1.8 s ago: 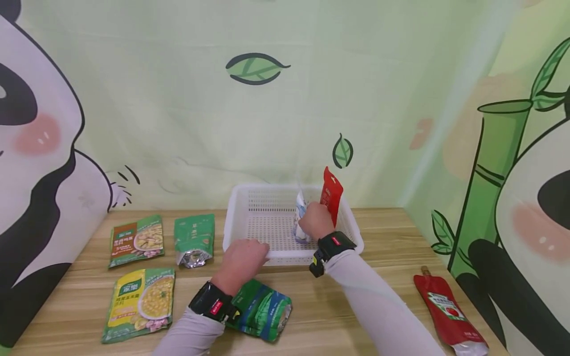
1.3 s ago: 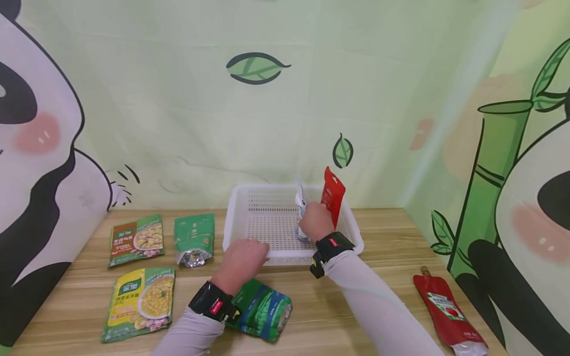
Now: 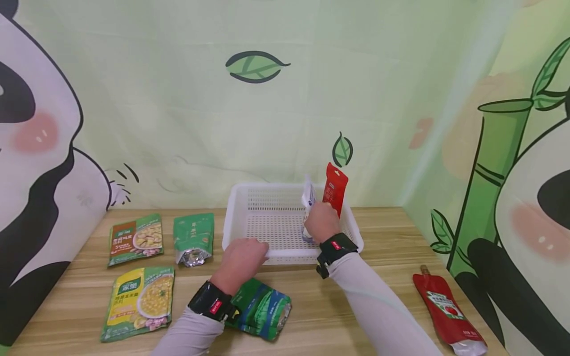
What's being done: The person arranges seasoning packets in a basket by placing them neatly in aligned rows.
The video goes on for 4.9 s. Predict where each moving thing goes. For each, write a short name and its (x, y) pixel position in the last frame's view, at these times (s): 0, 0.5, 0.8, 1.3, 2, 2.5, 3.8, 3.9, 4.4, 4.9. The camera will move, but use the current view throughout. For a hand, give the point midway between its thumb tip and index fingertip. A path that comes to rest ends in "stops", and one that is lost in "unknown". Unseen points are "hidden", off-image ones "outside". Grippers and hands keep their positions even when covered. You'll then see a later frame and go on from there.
left hand: (264, 250) (264, 250) (264, 250) (264, 250) (264, 251) (263, 251) (244, 279) (238, 277) (229, 271) (226, 271)
right hand: (305, 214) (305, 215) (306, 216) (308, 221) (304, 249) (307, 255) (308, 249) stops

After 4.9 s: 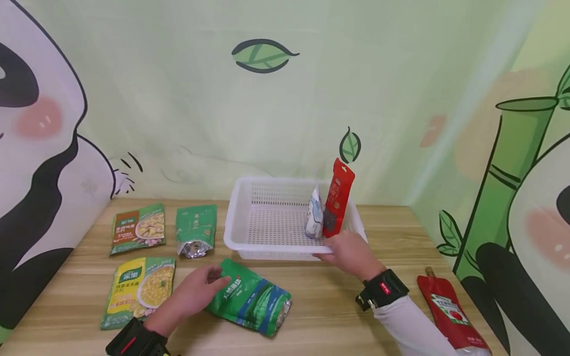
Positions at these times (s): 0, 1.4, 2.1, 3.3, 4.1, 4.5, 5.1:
green salt pouch with blue stripe: (251, 298) (244, 298) (243, 298) (244, 302) (244, 294) (250, 286) (260, 281)
left hand: (228, 265) (225, 264) (235, 269) (239, 270) (254, 269) (256, 267) (265, 262)
right hand: (310, 245) (310, 245) (310, 245) (310, 247) (296, 243) (275, 259) (254, 282)

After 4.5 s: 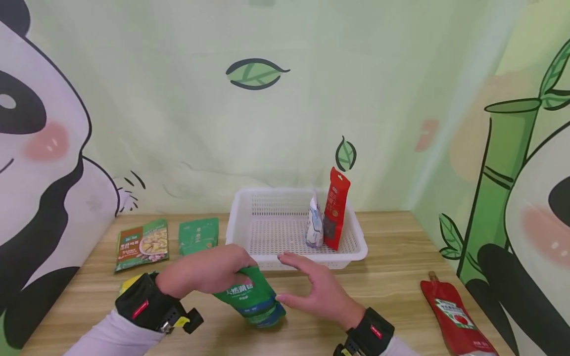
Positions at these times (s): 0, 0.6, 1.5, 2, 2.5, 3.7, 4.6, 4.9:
green salt pouch with blue stripe: (251, 295) (260, 290) (281, 265) (288, 239) (281, 238) (261, 238) (272, 213) (278, 205)
left hand: (257, 276) (264, 270) (260, 222) (282, 246) (290, 244) (263, 239) (269, 216) (275, 207)
right hand: (275, 268) (255, 291) (269, 267) (277, 254) (273, 255) (303, 255) (312, 255) (312, 253)

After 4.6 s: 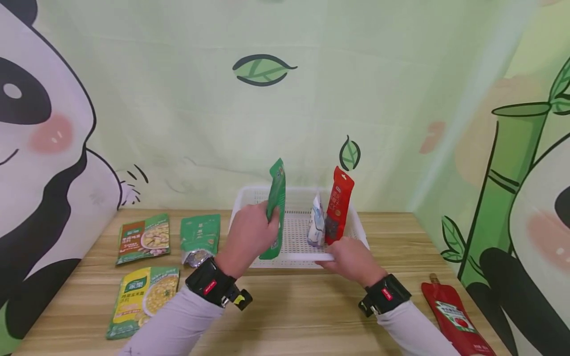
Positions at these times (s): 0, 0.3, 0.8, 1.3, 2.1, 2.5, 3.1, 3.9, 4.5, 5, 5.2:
green salt pouch with blue stripe: (275, 211) (281, 203) (285, 207) (289, 209) (293, 211) (298, 211) (305, 211) (302, 214) stops
left hand: (273, 214) (278, 205) (282, 204) (285, 207) (292, 210) (297, 212) (305, 218) (298, 224) (256, 207) (194, 236) (199, 239)

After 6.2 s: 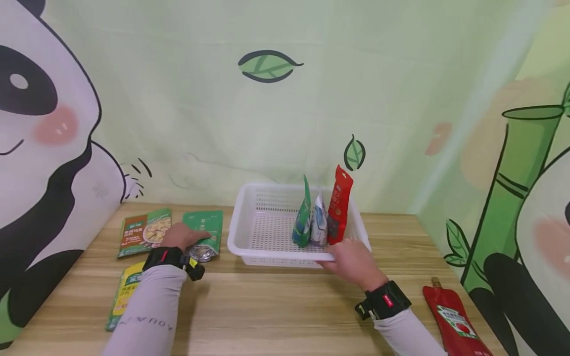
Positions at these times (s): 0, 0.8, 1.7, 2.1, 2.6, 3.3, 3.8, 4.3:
teal pouch with silver bottom: (204, 235) (209, 235) (208, 231) (203, 228) (197, 220) (212, 202) (256, 215) (288, 236)
left hand: (202, 234) (205, 234) (209, 236) (206, 231) (205, 225) (219, 210) (257, 228) (285, 247)
right hand: (316, 254) (316, 253) (316, 252) (317, 253) (317, 254) (311, 257) (301, 240) (292, 228)

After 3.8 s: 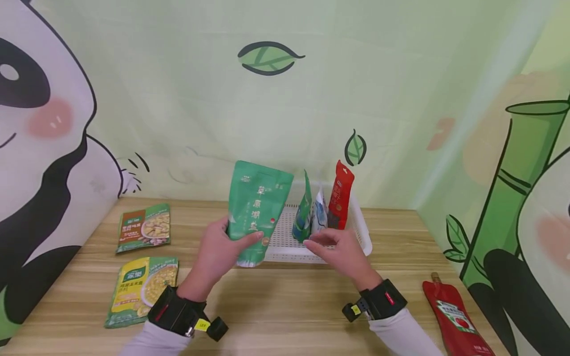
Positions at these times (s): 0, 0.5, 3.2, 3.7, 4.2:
teal pouch with silver bottom: (256, 213) (291, 234) (287, 231) (281, 231) (277, 234)
left hand: (258, 224) (286, 243) (298, 236) (285, 232) (276, 235)
right hand: (302, 236) (293, 225) (274, 242) (270, 252) (283, 248)

